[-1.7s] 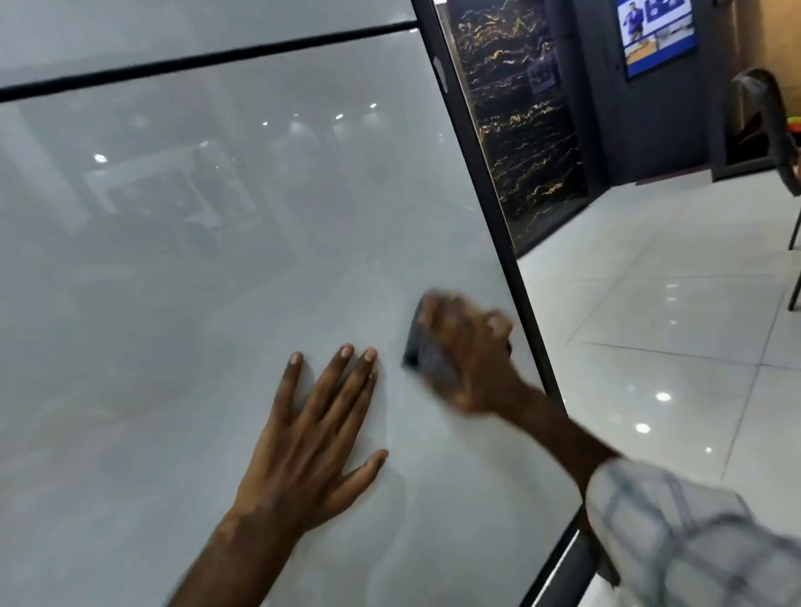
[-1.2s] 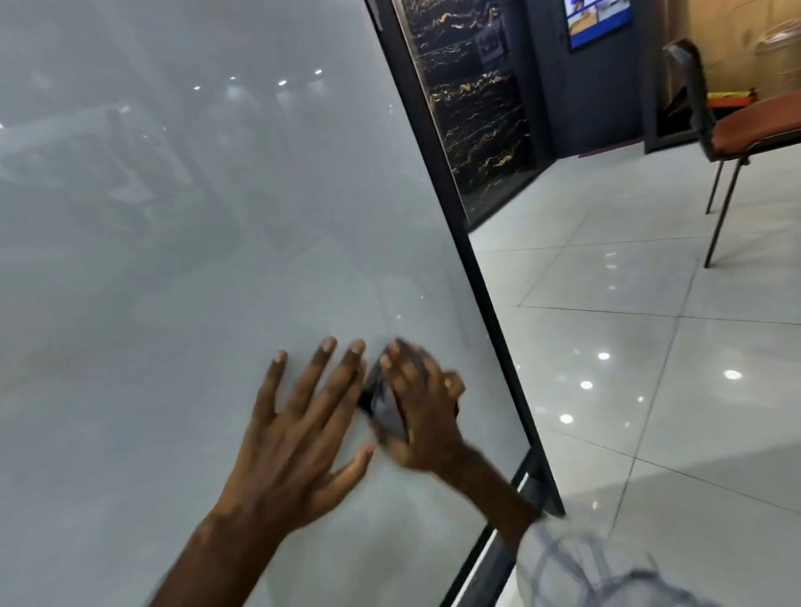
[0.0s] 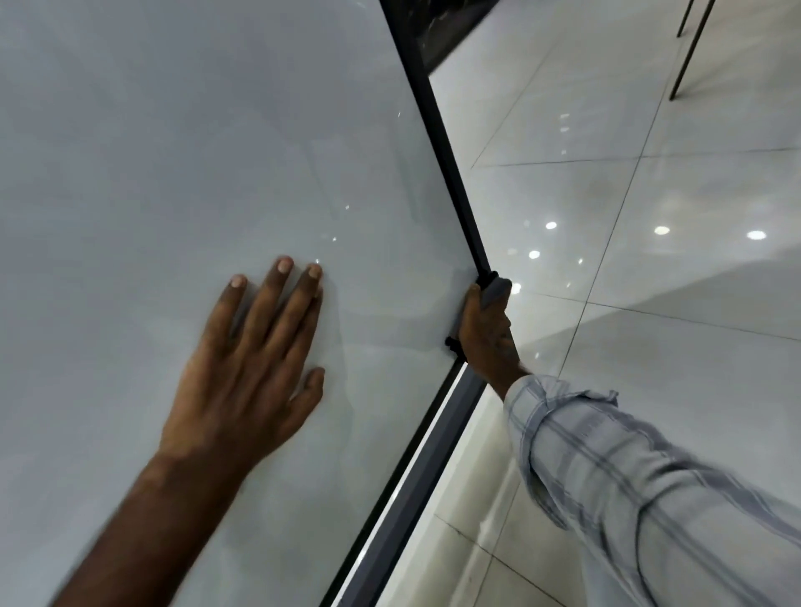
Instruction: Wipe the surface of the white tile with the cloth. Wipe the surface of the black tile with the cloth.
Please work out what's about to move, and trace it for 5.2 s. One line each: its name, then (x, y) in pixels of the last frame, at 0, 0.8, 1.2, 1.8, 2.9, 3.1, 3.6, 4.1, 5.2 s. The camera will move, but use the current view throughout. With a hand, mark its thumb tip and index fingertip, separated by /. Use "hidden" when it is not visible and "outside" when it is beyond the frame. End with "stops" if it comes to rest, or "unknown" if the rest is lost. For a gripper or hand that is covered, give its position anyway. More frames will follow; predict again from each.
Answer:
folded grey cloth with black trim: (482, 308) (346, 229) (450, 368) (477, 404) hidden hidden hidden hidden hidden
left hand: (306, 351)/(293, 276) (303, 352)/(294, 281) (300, 353)/(291, 284) (306, 427)/(307, 380) unknown
right hand: (476, 277)/(501, 277) (321, 237)/(362, 166) (448, 335)/(462, 349) (457, 322)/(482, 360) unknown

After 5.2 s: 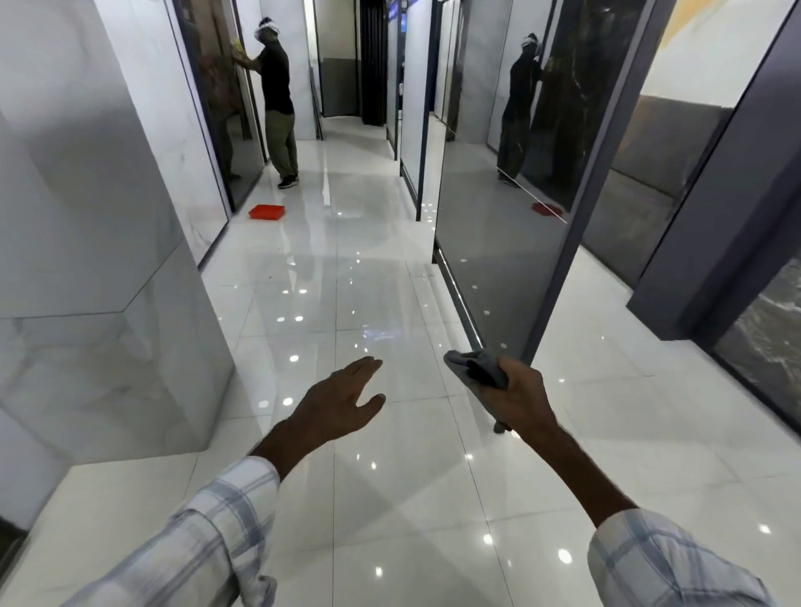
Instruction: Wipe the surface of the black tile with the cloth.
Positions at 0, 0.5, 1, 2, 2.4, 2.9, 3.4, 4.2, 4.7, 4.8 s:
folded grey cloth with black trim: (477, 370) (455, 227) (472, 139) outside outside outside outside outside outside outside
left hand: (388, 396)/(379, 357) (393, 229)/(392, 206) (418, 150)/(422, 140) outside outside outside outside outside stops
right hand: (464, 372)/(477, 378) (450, 227)/(458, 225) (467, 138)/(479, 110) outside outside outside outside outside outside outside

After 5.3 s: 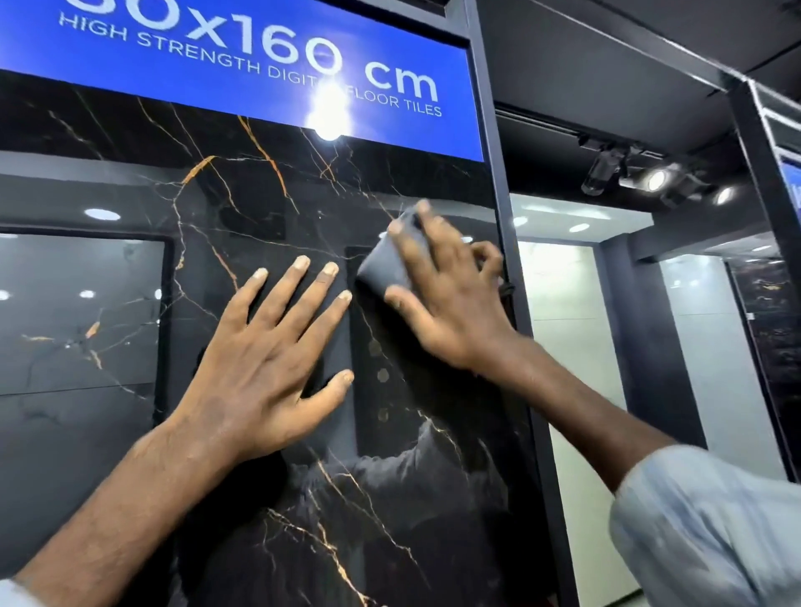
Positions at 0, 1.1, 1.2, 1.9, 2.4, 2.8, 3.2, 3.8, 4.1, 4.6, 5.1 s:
folded grey cloth with black trim: (403, 262) (478, 374) (460, 434) outside outside outside outside outside outside outside outside
left hand: (342, 375)/(331, 297) (343, 501)/(325, 397) (348, 536)/(332, 426) outside/(348, 585) outside outside outside outside outside outside outside/(202, 565)
right hand: (401, 291)/(403, 233) (464, 390)/(486, 332) (434, 497)/(453, 425) outside/(487, 571) outside outside outside outside outside outside outside

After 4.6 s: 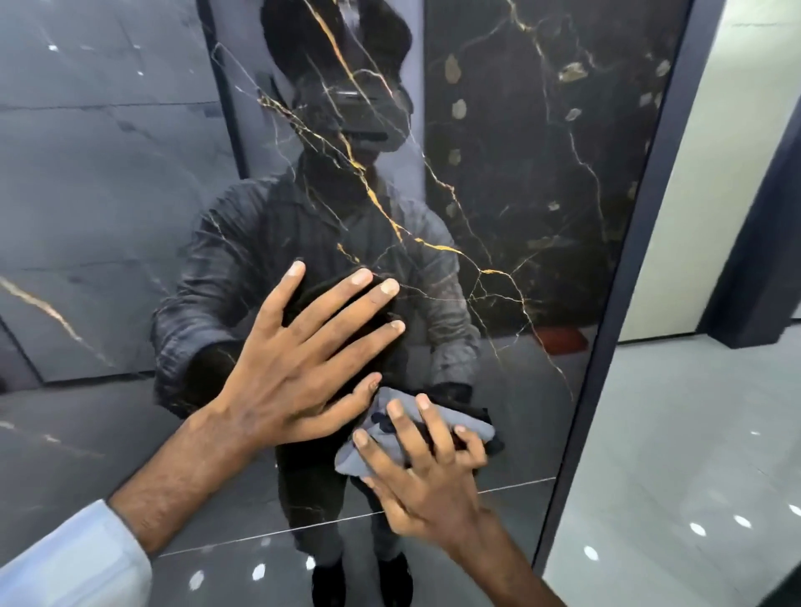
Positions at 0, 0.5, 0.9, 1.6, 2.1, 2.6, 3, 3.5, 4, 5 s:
folded grey cloth with black trim: (411, 433) (400, 316) (479, 205) (356, 197) outside outside outside hidden outside outside
left hand: (370, 358)/(385, 305) (254, 264)/(215, 161) (256, 268)/(217, 169) (186, 79)/outside outside outside outside outside outside (109, 299)/(79, 184)
right hand: (374, 460)/(368, 413) (371, 346)/(392, 285) (437, 220)/(495, 153) (347, 207)/(317, 112) outside outside unknown

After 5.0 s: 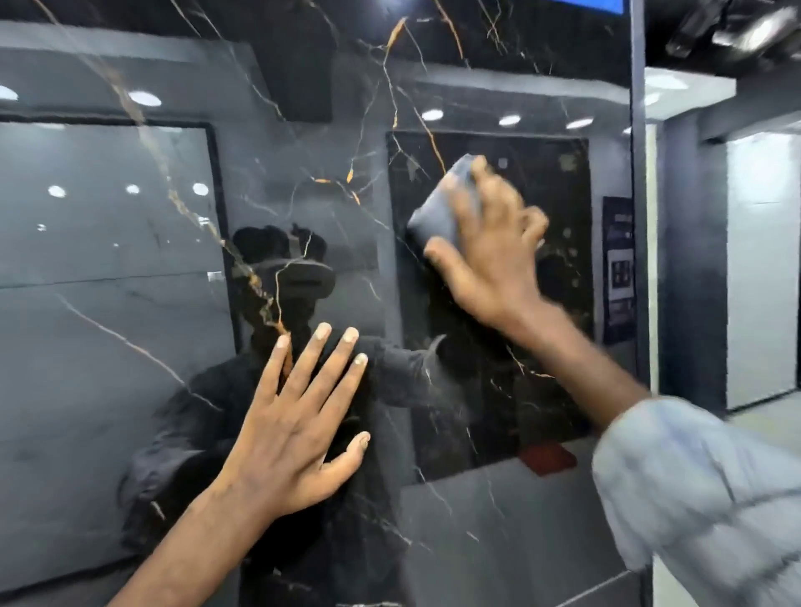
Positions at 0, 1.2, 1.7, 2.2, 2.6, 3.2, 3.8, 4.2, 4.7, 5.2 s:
folded grey cloth with black trim: (451, 210) (500, 398) (556, 506) (548, 577) outside (461, 551) (468, 503) (452, 441) (436, 365) (428, 343)
left hand: (356, 434)/(349, 360) (375, 524)/(357, 456) (356, 577)/(350, 502) (360, 581)/(360, 512) (363, 585)/(362, 514) (282, 546)/(272, 476) (283, 546)/(276, 478) (285, 544)/(277, 478) (262, 426)/(243, 362) (266, 408)/(248, 348)
right hand: (421, 274)/(434, 209) (488, 422)/(506, 377) (535, 498)/(571, 469) (546, 557)/(588, 554) outside/(492, 584) (432, 559)/(472, 520) (415, 528)/(452, 484) (428, 461)/(459, 416) (413, 391)/(435, 339) (396, 380)/(417, 325)

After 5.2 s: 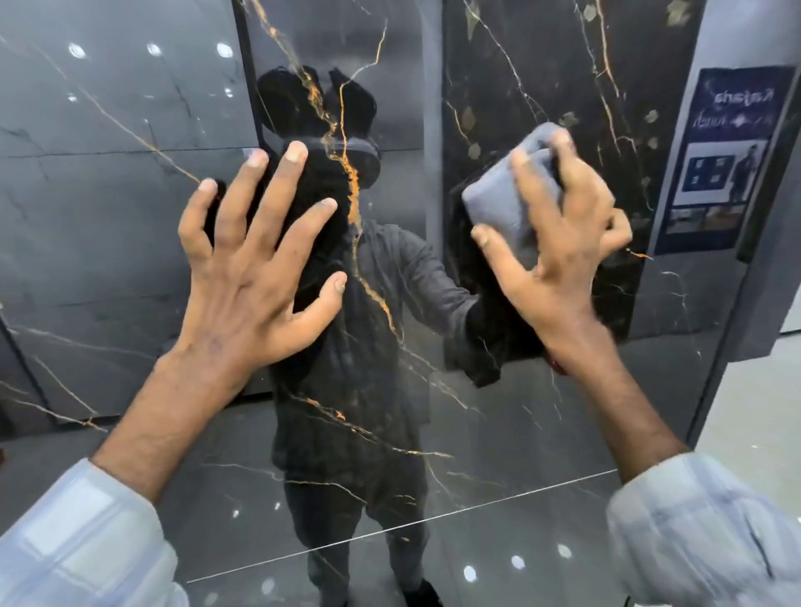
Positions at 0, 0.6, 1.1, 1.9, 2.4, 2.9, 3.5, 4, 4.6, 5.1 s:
folded grey cloth with black trim: (516, 196) (429, 247) outside outside outside outside outside outside outside outside
left hand: (329, 256)/(307, 185) (336, 200)/(314, 107) outside outside outside outside (133, 79)/outside (192, 198)/(127, 73) (208, 296)/(162, 172) (211, 320)/(174, 208)
right hand: (471, 240)/(504, 174) (414, 257)/(395, 195) outside outside outside outside outside outside outside (322, 1)/outside

